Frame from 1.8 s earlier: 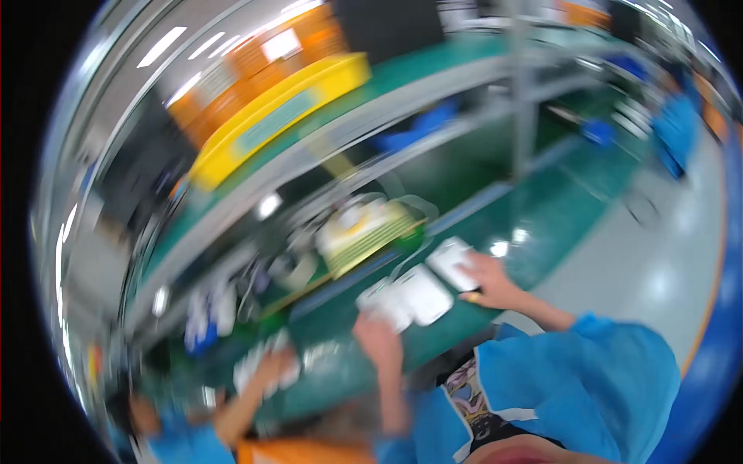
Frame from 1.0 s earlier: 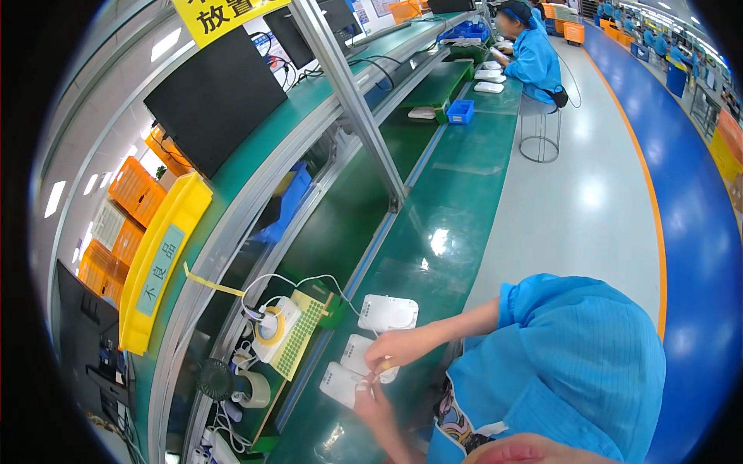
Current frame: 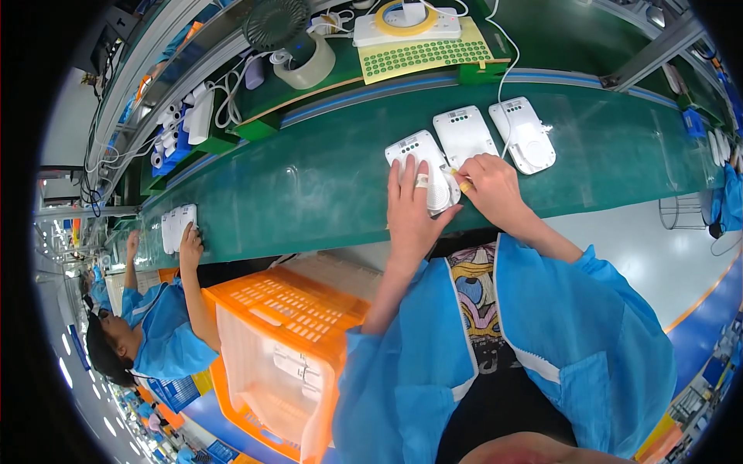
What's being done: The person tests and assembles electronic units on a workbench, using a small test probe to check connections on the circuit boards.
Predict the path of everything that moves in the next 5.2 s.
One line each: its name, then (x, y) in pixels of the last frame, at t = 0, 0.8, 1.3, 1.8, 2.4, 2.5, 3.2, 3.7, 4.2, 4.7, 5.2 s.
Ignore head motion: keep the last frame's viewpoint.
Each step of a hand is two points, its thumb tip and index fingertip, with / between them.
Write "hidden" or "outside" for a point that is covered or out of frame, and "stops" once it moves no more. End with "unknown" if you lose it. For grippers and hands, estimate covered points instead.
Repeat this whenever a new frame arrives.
white test probe cable: (502, 99) (501, 89) (502, 83) (494, 87) (495, 88) (497, 88) (480, 92) stops
left hand: (454, 207)/(425, 165) (440, 121)/(432, 117) (443, 69)/(441, 61) (427, 101)/(423, 97) (409, 144)/(404, 141) (410, 145)/(404, 136) (487, 189)/(474, 148) (474, 194)/(465, 156) (445, 70)/(442, 59) (446, 81)/(443, 77) (435, 128)/(432, 127)
right hand: (460, 179)/(467, 177) (455, 179)/(460, 177) (466, 192)/(461, 187) (474, 196)/(459, 184) (457, 213)/(453, 176) (458, 211)/(453, 178) (496, 162)/(500, 159) (481, 166)/(487, 165) (479, 166)/(487, 166) (479, 167)/(486, 166) (479, 194)/(482, 163)

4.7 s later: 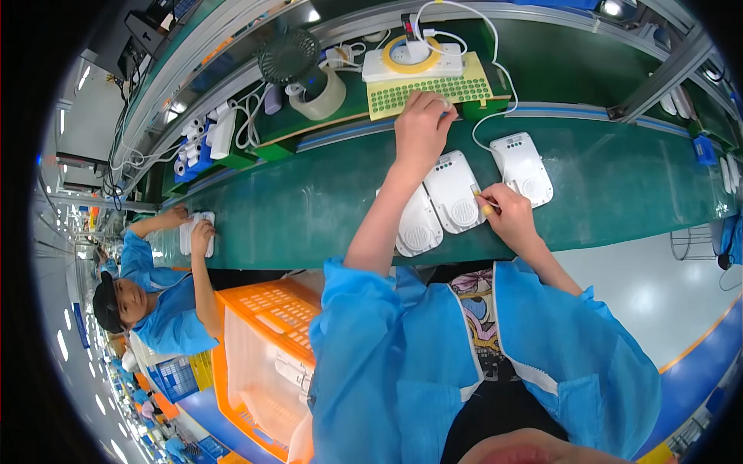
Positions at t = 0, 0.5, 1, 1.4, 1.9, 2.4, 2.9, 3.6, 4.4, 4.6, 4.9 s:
white electronic unit: (417, 222) (417, 222) (417, 222) (417, 222) (417, 222) (417, 222) (417, 222) (417, 222) (417, 222) (417, 222) (375, 203)
white electronic unit: (521, 169) (521, 169) (521, 169) (521, 169) (513, 176) (489, 181) (478, 180) stops
white test probe cable: (477, 125) (479, 128) (484, 128) (492, 122) (516, 131) (508, 126) (505, 122) (510, 126) (504, 127) (513, 129) (516, 130)
left hand: (450, 117)/(446, 114) (440, 162)/(437, 160) (442, 162)/(437, 155) (450, 160)/(448, 150) (516, 215)/(519, 182) (488, 221)/(495, 191) (455, 108)/(454, 99) (469, 134)/(464, 130) (466, 150)/(471, 137) (475, 200)/(477, 190) (428, 233)/(407, 207)
right hand: (479, 201)/(486, 200) (477, 227)/(480, 197) (475, 232)/(476, 197) (529, 191)/(530, 180) (540, 187)/(545, 186) (511, 193)/(518, 192) (501, 190)/(507, 190) (502, 191)/(508, 190) (500, 192)/(507, 189) (511, 190)/(512, 185) (500, 214)/(507, 180)

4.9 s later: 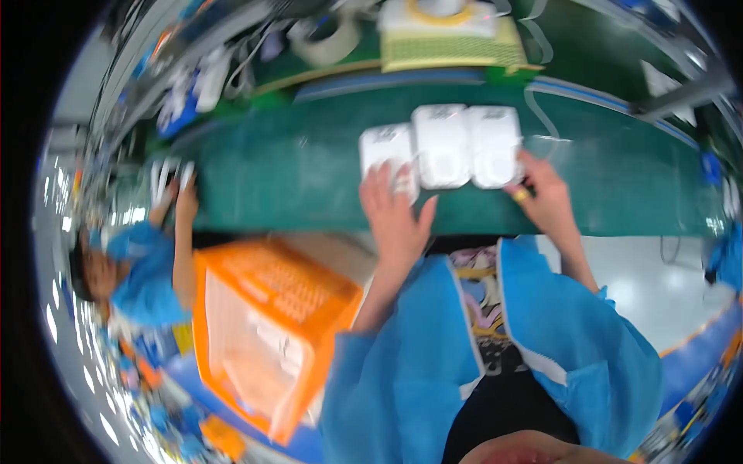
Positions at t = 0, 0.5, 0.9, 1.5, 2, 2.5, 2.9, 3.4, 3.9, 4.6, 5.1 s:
white electronic unit: (388, 160) (411, 152) (394, 152) (304, 139) (231, 162) (232, 164) (212, 170) stops
white electronic unit: (441, 146) (443, 140) (428, 141) (340, 135) (258, 150) (258, 152) (233, 164) stops
white electronic unit: (495, 146) (479, 145) (465, 137) (373, 142) (296, 138) (293, 138) (258, 152) stops
white test probe cable: (534, 104) (511, 112) (502, 109) (512, 101) (533, 113) (540, 99) (535, 96) (534, 90) (532, 91) (520, 102) (520, 117)
white electronic unit: hidden (638, 77) (638, 77) (638, 77) (638, 77) (638, 77) (638, 77) (638, 77) (638, 77) (638, 77) (609, 67)
left hand: (430, 200)/(411, 171) (464, 172)/(455, 137) (471, 168)/(469, 139) (370, 168)/(381, 141) (290, 163)/(299, 139) (315, 152)/(287, 140) (296, 146)/(268, 137) (364, 108)/(338, 98) (364, 108)/(339, 99) (340, 124)/(323, 111) (369, 129)/(364, 112)
right hand: (507, 188)/(519, 155) (478, 193)/(487, 148) (472, 185)/(474, 153) (486, 166)/(482, 157) (496, 167)/(494, 158) (506, 147)/(502, 138) (498, 135)/(493, 126) (499, 130)/(493, 123) (501, 129)/(495, 123) (505, 148)/(505, 132) (587, 69)/(615, 57)

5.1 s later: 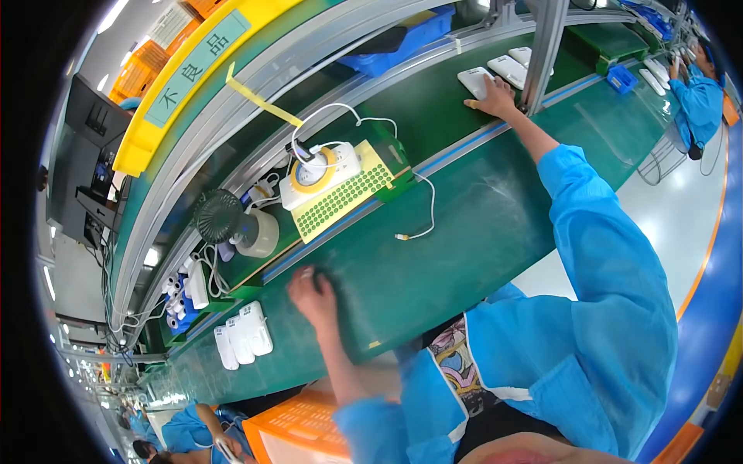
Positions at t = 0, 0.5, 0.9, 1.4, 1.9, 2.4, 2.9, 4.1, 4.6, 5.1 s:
white test probe cable: (432, 195) (427, 191) (433, 185) (418, 196) (423, 200) (431, 197) (421, 202) (438, 178) (434, 179) (433, 185)
white electronic unit: (479, 85) (456, 180) (442, 202) stops
white electronic unit: (509, 71) (509, 71) (513, 71) (476, 101) (444, 216) stops
white electronic unit: (528, 59) (528, 59) (528, 59) (528, 59) (528, 59) (521, 61) (470, 118) hidden (415, 272) (414, 274)
left hand: (323, 277)/(312, 266) (405, 229)/(402, 226) (382, 222)/(390, 224) (380, 219)/(389, 224) (397, 223)/(398, 224) (393, 219)/(398, 224) (389, 221)/(394, 224) unknown
right hand: (465, 103)/(480, 70) (468, 211)/(463, 166) (478, 88)/(494, 59) (470, 109)/(481, 83) (460, 180)/(462, 145) (501, 66)/(532, 58) (467, 129)/(483, 100) (460, 270)/(452, 265) (444, 269)/(448, 265) (437, 270)/(442, 267)

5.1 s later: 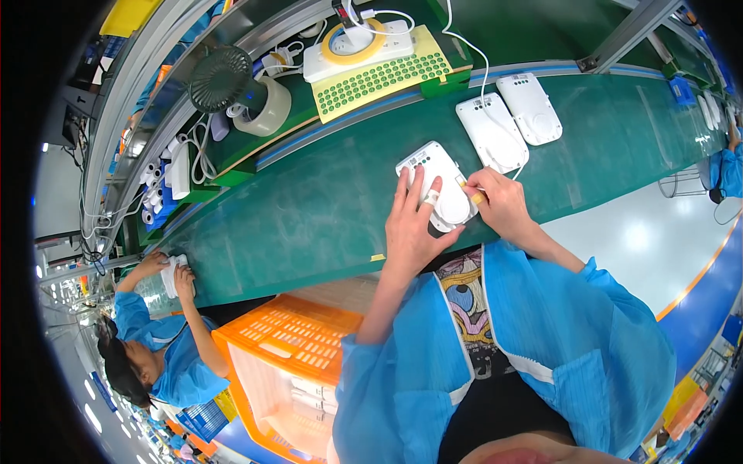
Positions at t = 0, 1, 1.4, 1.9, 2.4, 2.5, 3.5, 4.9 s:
white test probe cable: (483, 99) (484, 94) (483, 94) (482, 93) (484, 75) (486, 70) (477, 94) (476, 93)
white electronic unit: (492, 133) (492, 133) (492, 133) (492, 133) (492, 133) (492, 133) (462, 164) (407, 181)
left hand: (457, 226)/(439, 178) (422, 81)/(420, 78) (416, 148)/(411, 144) (412, 153)/(407, 149) (444, 143)/(438, 127) (470, 150)/(463, 128) (471, 201)/(464, 169) (444, 134)/(440, 128)
right hand: (467, 188)/(474, 187) (481, 196)/(470, 187) (471, 207)/(468, 185) (469, 221)/(464, 181) (509, 178)/(509, 159) (532, 159)/(533, 147) (485, 174)/(494, 172) (486, 206)/(486, 168)

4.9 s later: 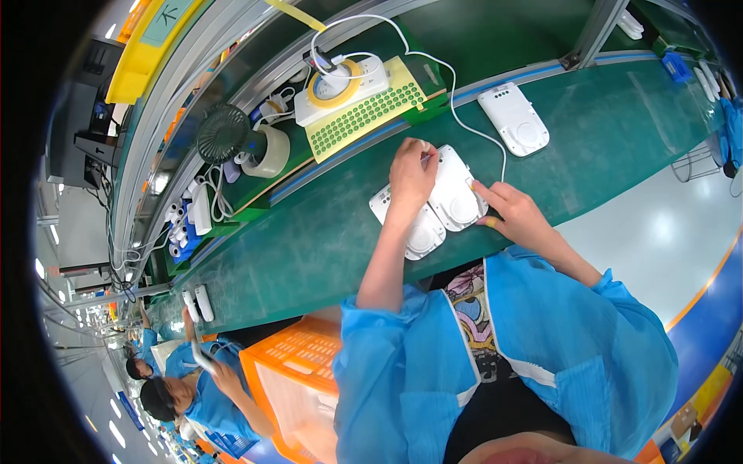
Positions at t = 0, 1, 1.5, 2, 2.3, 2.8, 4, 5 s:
white test probe cable: (455, 114) (473, 102) (458, 116) (457, 110) (452, 109) (455, 108) (454, 112) (455, 115)
white electronic unit: (513, 118) (498, 140) (460, 174) (444, 181) (444, 181) (444, 181) (440, 181) (363, 201)
white electronic unit: (454, 189) (454, 189) (454, 189) (454, 189) (454, 189) (454, 189) (388, 208) (328, 224)
white electronic unit: (412, 225) (412, 225) (412, 225) (412, 225) (412, 225) (412, 225) (346, 233) (301, 249)
left hand: (433, 158)/(429, 153) (513, 185)/(513, 153) (475, 218)/(475, 187) (435, 190)/(431, 179) (412, 110)/(410, 100) (416, 126)/(412, 123) (403, 221)/(359, 201) (365, 205)/(355, 179)
right hand: (479, 222)/(474, 186) (542, 154)/(542, 148) (489, 181)/(497, 179) (471, 181)/(478, 179) (469, 182)/(477, 179) (468, 181)/(477, 178) (467, 214)/(459, 167) (439, 200)/(436, 184)

